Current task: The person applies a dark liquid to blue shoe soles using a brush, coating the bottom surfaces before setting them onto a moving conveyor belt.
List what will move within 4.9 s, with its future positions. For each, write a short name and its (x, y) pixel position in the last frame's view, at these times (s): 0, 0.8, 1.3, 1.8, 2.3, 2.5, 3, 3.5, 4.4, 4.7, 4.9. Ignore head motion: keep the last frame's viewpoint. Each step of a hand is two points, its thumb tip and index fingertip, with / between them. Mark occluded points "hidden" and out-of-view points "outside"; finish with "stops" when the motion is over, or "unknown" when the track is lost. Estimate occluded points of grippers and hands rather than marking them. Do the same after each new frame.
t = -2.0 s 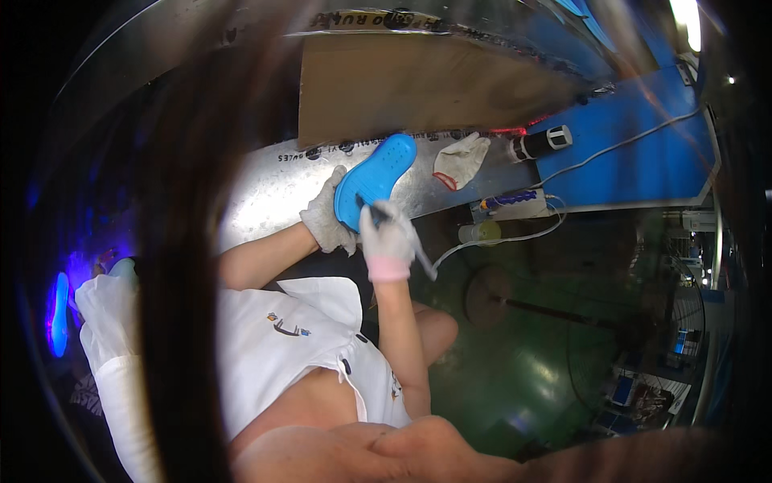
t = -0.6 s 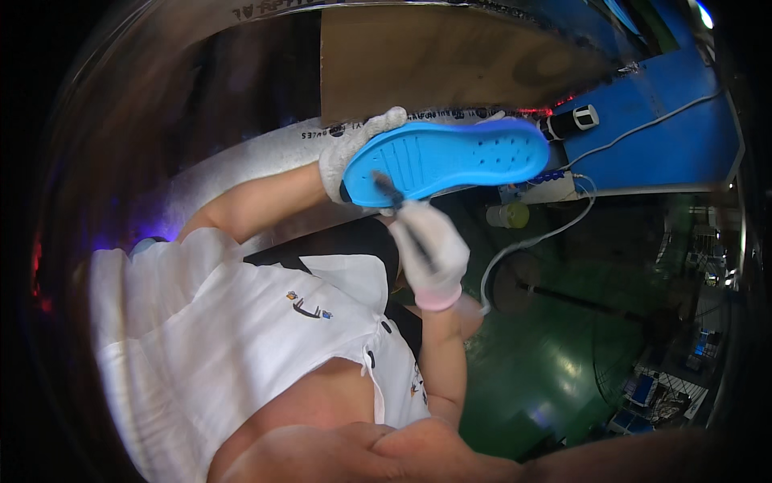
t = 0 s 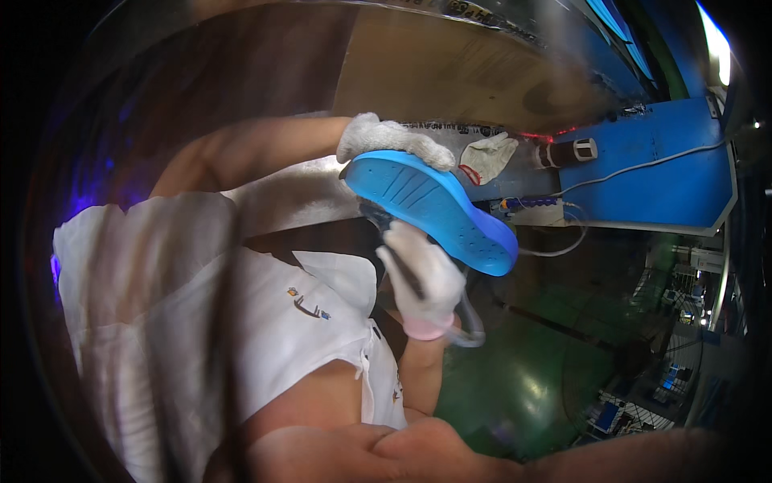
black brush with feed tube: (394, 248) (431, 264) (464, 265) (448, 224) (463, 262) (465, 249) (449, 227) (475, 228) (408, 210) stops
blue shoe sole: (434, 208) (432, 186) (433, 157) (477, 157) hidden hidden hidden hidden hidden hidden hidden
blue shoe sole: hidden hidden hidden hidden hidden hidden hidden (294, 34) (402, 171) (420, 171) (422, 167)
left hand: (438, 151)/(446, 167) (392, 158)/(440, 140) (403, 102)/(432, 99) (419, 109)/(459, 145) unknown
right hand: (387, 251)/(393, 232) (417, 253)/(427, 238) (455, 260)/(468, 248) (447, 207)/(464, 203) (456, 274)/(474, 254) (454, 257)/(470, 240) (442, 232)/(454, 215) (473, 230)/(476, 223) (394, 200)/(406, 199) (404, 201)/(417, 194) (406, 210)/(415, 199)

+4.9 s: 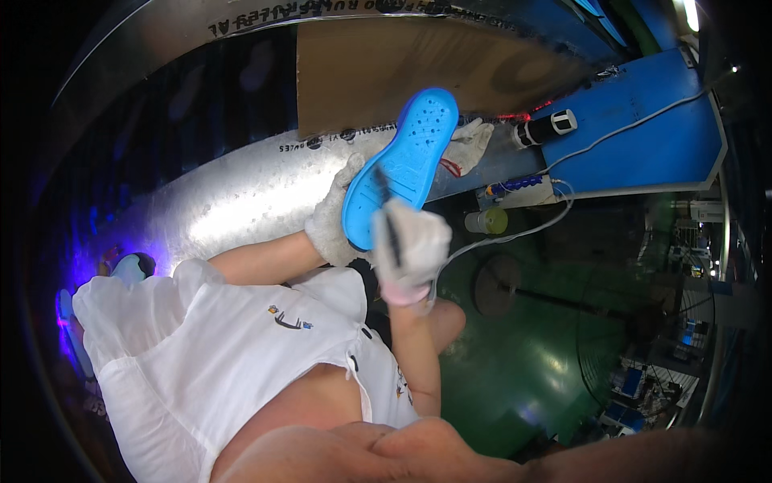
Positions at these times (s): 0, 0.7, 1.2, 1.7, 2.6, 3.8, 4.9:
black brush with feed tube: (390, 220) (371, 260) (382, 260) (399, 265) (439, 258) (432, 236) (439, 210)
blue shoe sole: (402, 167) (421, 186) (423, 200) (416, 192) (394, 148) outside hidden
left hand: (353, 153)/(405, 166) (384, 136)/(409, 171) (395, 159)/(404, 172) (384, 179)/(418, 163) (334, 135)/(375, 108) unknown
right hand: (385, 218)/(391, 206) (367, 254)/(369, 238) (380, 256)/(382, 241) (400, 261)/(400, 248) (435, 253)/(444, 240) (425, 239)/(431, 222) (453, 213)/(447, 208)

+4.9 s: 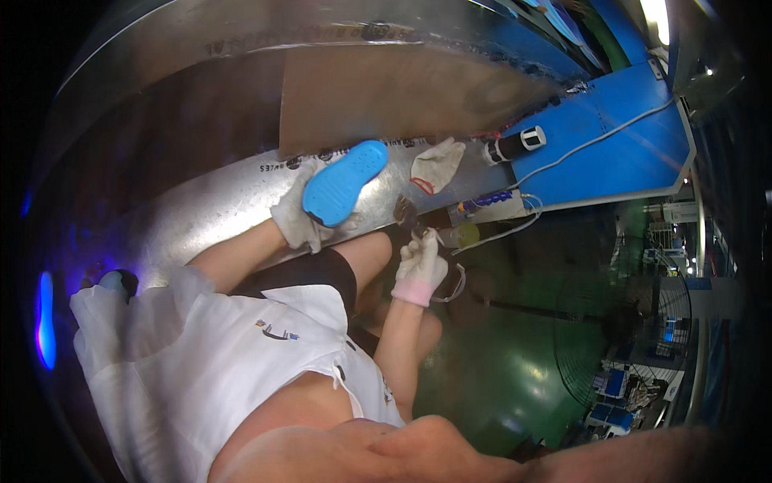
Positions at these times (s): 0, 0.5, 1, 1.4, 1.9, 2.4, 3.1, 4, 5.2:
black brush with feed tube: (420, 232) (375, 248) (371, 249) (382, 250) (350, 281) (364, 280) (391, 290) (434, 281) (414, 260)
blue shoe sole: (344, 182) (377, 181) (399, 196) (394, 188) (403, 214) (397, 232) (392, 208) (282, 26) outside
left hand: (317, 159)/(356, 186) (333, 169)/(376, 179) (337, 184)/(399, 199) (342, 161)/(400, 179) (382, 159)/(398, 190) (411, 193)/(417, 203) (360, 175)/(390, 162) outside unknown
right hand: (433, 235)/(427, 230) (370, 233)/(381, 226) (374, 242)/(387, 233) (376, 253)/(388, 246) (351, 274)/(356, 260) (363, 277)/(366, 263) (383, 279)/(388, 264) (411, 282)/(433, 271) (407, 263)/(415, 245)

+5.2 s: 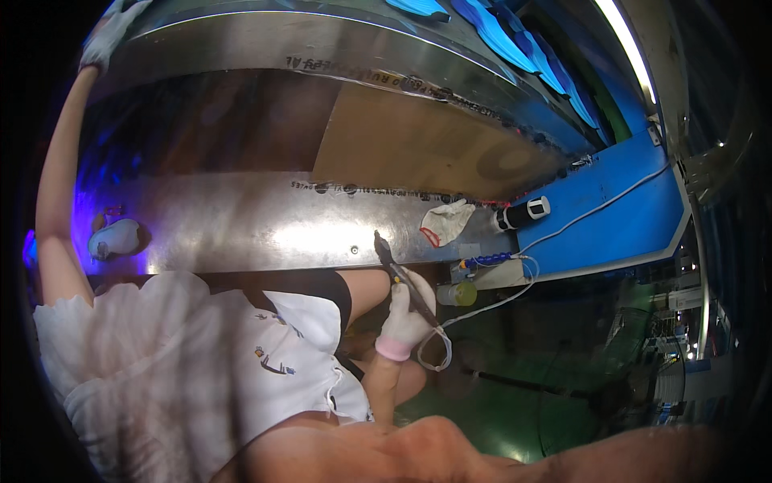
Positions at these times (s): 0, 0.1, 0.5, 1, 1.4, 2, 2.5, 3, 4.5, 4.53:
black brush with feed tube: (407, 284) (419, 286) (433, 292) (406, 228) (386, 267) (384, 267) (343, 282) (366, 267) (425, 289) (418, 295)
blue shoe sole: hidden hidden (370, 175) (366, 225) (371, 233) (393, 222) (399, 221) (404, 263) (397, 221) (395, 222)
right hand: (400, 285)/(409, 271) (412, 286)/(421, 273) (431, 294)/(434, 287) (401, 220)/(399, 224) (370, 261)/(380, 254) (368, 262)/(378, 256) (337, 286)/(340, 267) (356, 271)/(365, 256) (418, 293)/(427, 278) (411, 296)/(418, 281)

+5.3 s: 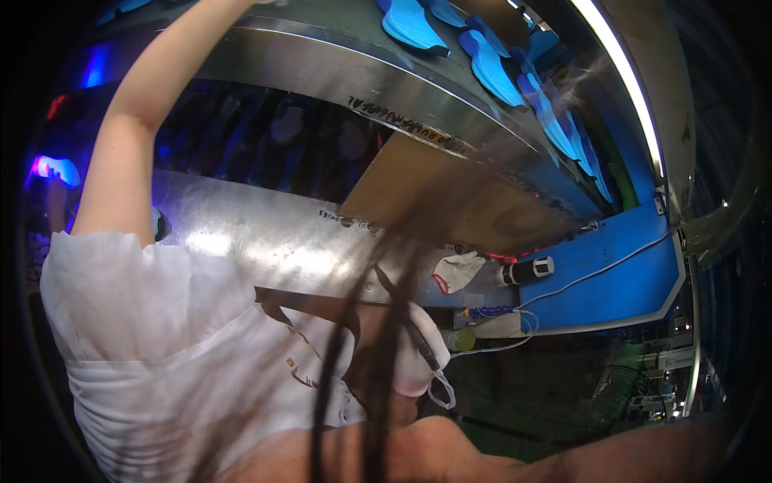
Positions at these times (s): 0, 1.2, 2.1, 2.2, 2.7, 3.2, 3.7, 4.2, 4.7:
black brush with feed tube: (410, 324) (432, 328) (391, 288) (436, 299) (370, 299) (369, 303) (365, 313) (386, 315) (404, 327)
blue shoe sole: hidden (366, 260) (407, 269) (410, 273) (410, 258) (415, 255) (409, 295) (412, 282) (412, 264)
left hand: outside (335, 301)/(334, 291) (372, 243)/(403, 267) (375, 239)/(409, 266) (369, 227)/(409, 254) (388, 212)/(417, 249) (414, 257)/(415, 275) (383, 269)/(424, 247) (420, 224)/(422, 232)
right hand: (391, 322)/(405, 311) (432, 325)/(433, 321) (396, 283)/(407, 277) (409, 287)/(422, 284) (373, 290)/(384, 286) (371, 302)/(380, 290) (367, 312)/(372, 297) (386, 315)/(392, 302) (408, 323)/(415, 310)

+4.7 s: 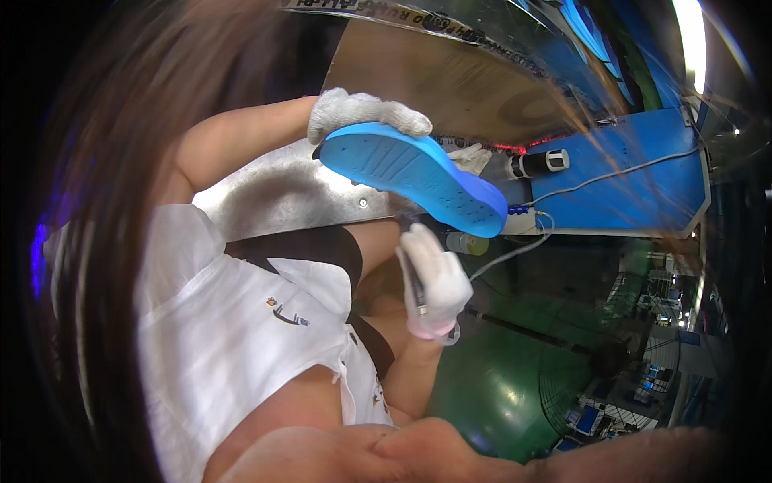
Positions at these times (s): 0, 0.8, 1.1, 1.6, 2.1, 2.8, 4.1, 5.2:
black brush with feed tube: (411, 260) (448, 273) (451, 255) (416, 212) (435, 231) hidden (449, 216) (387, 246)
blue shoe sole: (414, 176) (403, 133) outside hidden hidden hidden hidden hidden
blue shoe sole: hidden hidden hidden hidden hidden (368, 178) (414, 187) (419, 193)
left hand: (419, 128)/(422, 136) (362, 73)/(393, 103) unknown
right hand: (416, 253)/(422, 238) (425, 255)/(441, 243) (425, 244)/(445, 236) (414, 233)/(427, 219) (417, 230)/(428, 218) (448, 255)/(450, 250) (433, 210)/(448, 207) (372, 246)/(382, 232)

